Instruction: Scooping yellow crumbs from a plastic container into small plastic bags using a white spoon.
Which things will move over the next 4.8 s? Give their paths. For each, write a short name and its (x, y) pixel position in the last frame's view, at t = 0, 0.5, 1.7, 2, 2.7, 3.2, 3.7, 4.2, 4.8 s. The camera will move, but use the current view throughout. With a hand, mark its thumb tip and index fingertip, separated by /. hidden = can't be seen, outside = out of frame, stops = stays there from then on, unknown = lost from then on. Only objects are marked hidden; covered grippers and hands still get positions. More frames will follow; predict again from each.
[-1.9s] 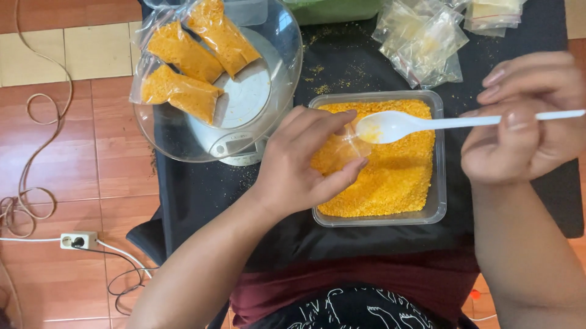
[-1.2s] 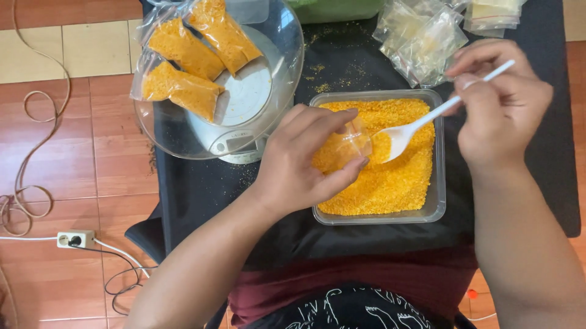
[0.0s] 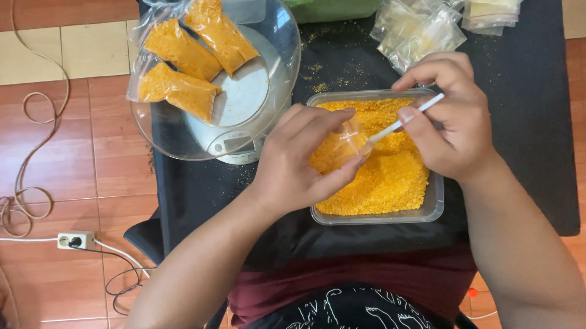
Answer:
white plastic spoon: (392, 129) (459, 91) (397, 126) (402, 121) (451, 89) (441, 117) (398, 120) (452, 86) (459, 103)
small clear zip bag of yellow crumbs: (339, 149) (339, 145) (334, 146) (324, 145) (336, 143) stops
left hand: (361, 155)/(352, 116) (361, 156)/(352, 115) (359, 152)/(344, 110) (342, 169)/(329, 108) (356, 152)/(345, 115) stops
right hand: (407, 102)/(399, 118) (514, 56)/(481, 83) (410, 98)/(407, 119) (418, 94)/(410, 110) (495, 60)/(472, 70) (500, 109)/(449, 103) (415, 93)/(408, 107) (500, 57)/(483, 84) (527, 79)/(482, 94)

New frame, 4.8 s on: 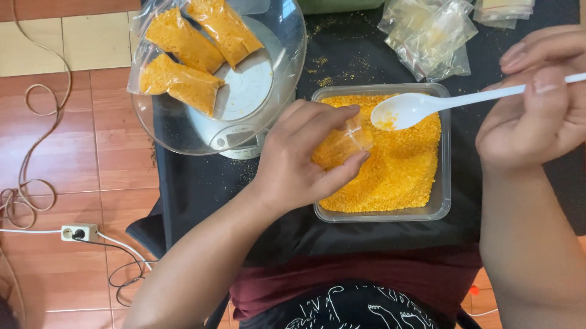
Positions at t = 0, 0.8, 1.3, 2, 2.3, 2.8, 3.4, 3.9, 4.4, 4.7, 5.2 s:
white plastic spoon: (472, 99) (474, 104) (461, 112) (417, 114) stops
small clear zip bag of yellow crumbs: (342, 143) (345, 142) (343, 137) (351, 145) (365, 146) (378, 144) (437, 134) (441, 137) (431, 145) (421, 149) (417, 148)
left hand: (365, 149)/(356, 113) (365, 159)/(351, 115) (355, 162)/(342, 102) (361, 168)/(350, 118) (367, 175)/(360, 123) (379, 186)/(359, 114) (373, 154)/(367, 150) (374, 160)/(365, 154) (373, 155)/(361, 156) (365, 154)/(363, 151) (363, 147)/(367, 137)
right hand: (545, 74)/(494, 90) (518, 73)/(496, 81) (496, 82)/(465, 99) (454, 155)/(466, 85) (371, 195)/(396, 127) (377, 161)/(383, 136) (412, 156)/(422, 119) (413, 159)/(428, 123) (412, 170)/(415, 130) (408, 173)/(410, 143) (407, 173)/(417, 147)

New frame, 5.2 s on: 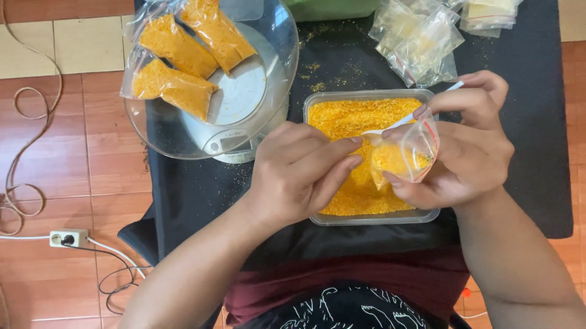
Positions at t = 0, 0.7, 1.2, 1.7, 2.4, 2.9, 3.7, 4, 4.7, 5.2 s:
white plastic spoon: (408, 118) (408, 118) (408, 118) (408, 118) (408, 118) (403, 130) (422, 116) (390, 159) (418, 127) (414, 130)
small clear zip bag of yellow crumbs: (404, 154) (399, 154) (371, 178) (350, 189) (339, 170) (326, 161) (308, 142) (310, 136) (313, 139) (315, 139)
left hand: (353, 152)/(356, 142) (345, 170)/(353, 130) (382, 209)/(378, 146) (370, 209)/(364, 164) (355, 190)/(343, 147) (345, 183)/(329, 135) (325, 163)/(316, 116) (328, 157)/(315, 109) (330, 157)/(319, 112) (333, 156)/(320, 112)
right hand: (394, 178)/(405, 152) (389, 170)/(393, 151) (372, 187)/(380, 166) (377, 211)/(376, 147) (415, 107)/(428, 72) (407, 109)/(413, 115) (433, 103)/(423, 107) (394, 168)/(383, 154) (429, 124)/(421, 122) (426, 127)/(423, 125)

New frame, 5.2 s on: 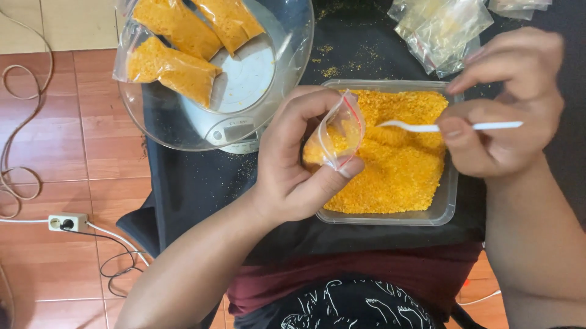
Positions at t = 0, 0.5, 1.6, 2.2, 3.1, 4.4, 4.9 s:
white plastic spoon: (441, 128) (434, 161) (448, 110) (465, 95) (473, 99) (467, 88) (473, 110)
small clear zip bag of yellow crumbs: (334, 137) (336, 137) (336, 135) (337, 137) (337, 137) (354, 148) (360, 135)
left hand: (354, 157)/(340, 107) (360, 157)/(345, 105) (358, 154)/(345, 104) (358, 156)/(345, 107) (357, 156)/(344, 107) (382, 181)/(358, 116) (388, 158)/(360, 115)
right hand: (457, 125)/(449, 121) (443, 170)/(423, 153) (466, 95)/(465, 95) (492, 79)/(470, 82) (505, 75)/(477, 89) (496, 41)/(477, 70) (562, 81)/(517, 94)

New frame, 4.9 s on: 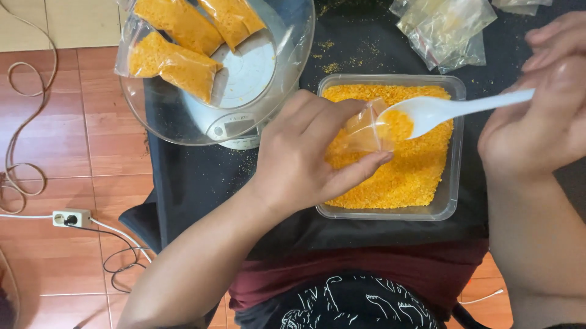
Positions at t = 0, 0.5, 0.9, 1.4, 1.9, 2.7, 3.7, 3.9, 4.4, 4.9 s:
white plastic spoon: (472, 106) (482, 101) (440, 105) (488, 100) (479, 99) (484, 88) (452, 95) (481, 79) (469, 137) (432, 111)
small clear zip bag of yellow crumbs: (359, 131) (350, 128) (328, 122) (358, 132) (345, 123) (355, 134) (348, 129) (354, 131) (356, 134) (347, 126)
left hand: (386, 153)/(359, 110) (375, 151)/(351, 102) (345, 150)/(330, 91) (384, 155)/(362, 109) (370, 149)/(347, 99) (375, 150)/(356, 111) (370, 151)/(351, 106) (375, 150)/(356, 107) (377, 155)/(363, 106) (368, 148)/(351, 98)
right hand: (560, 76)/(516, 90) (573, 76)/(533, 82) (449, 65)/(454, 100) (583, 49)/(549, 59) (567, 86)/(518, 91) (564, 35)/(538, 50) (468, 56)/(464, 81) (538, 31)/(517, 57) (551, 156)/(503, 122) (434, 89)/(440, 99)

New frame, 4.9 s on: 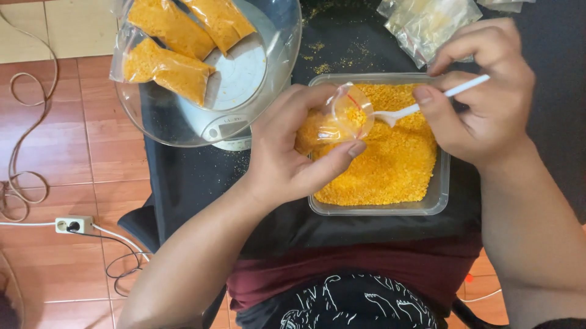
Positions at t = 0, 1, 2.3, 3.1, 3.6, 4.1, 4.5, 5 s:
white plastic spoon: (421, 105) (454, 136) (451, 126) (415, 128) (480, 113) (450, 114) (454, 111) (408, 127)
small clear zip bag of yellow crumbs: (336, 121) (346, 127) (327, 126) (325, 125) (326, 126) (330, 128) (328, 127) (325, 129)
left hand: (357, 142)/(339, 94) (367, 146)/(352, 94) (345, 154)/(329, 91) (337, 157)/(324, 89) (338, 157)/(326, 91) (341, 158)/(331, 92) (340, 157)/(329, 91) (338, 158)/(326, 95)
right hand: (422, 83)/(429, 93) (501, 154)/(461, 122) (461, 128)/(436, 132) (414, 130)/(402, 129) (490, 111)/(462, 114) (454, 114)/(433, 117) (472, 117)/(439, 113) (397, 139)/(388, 126)

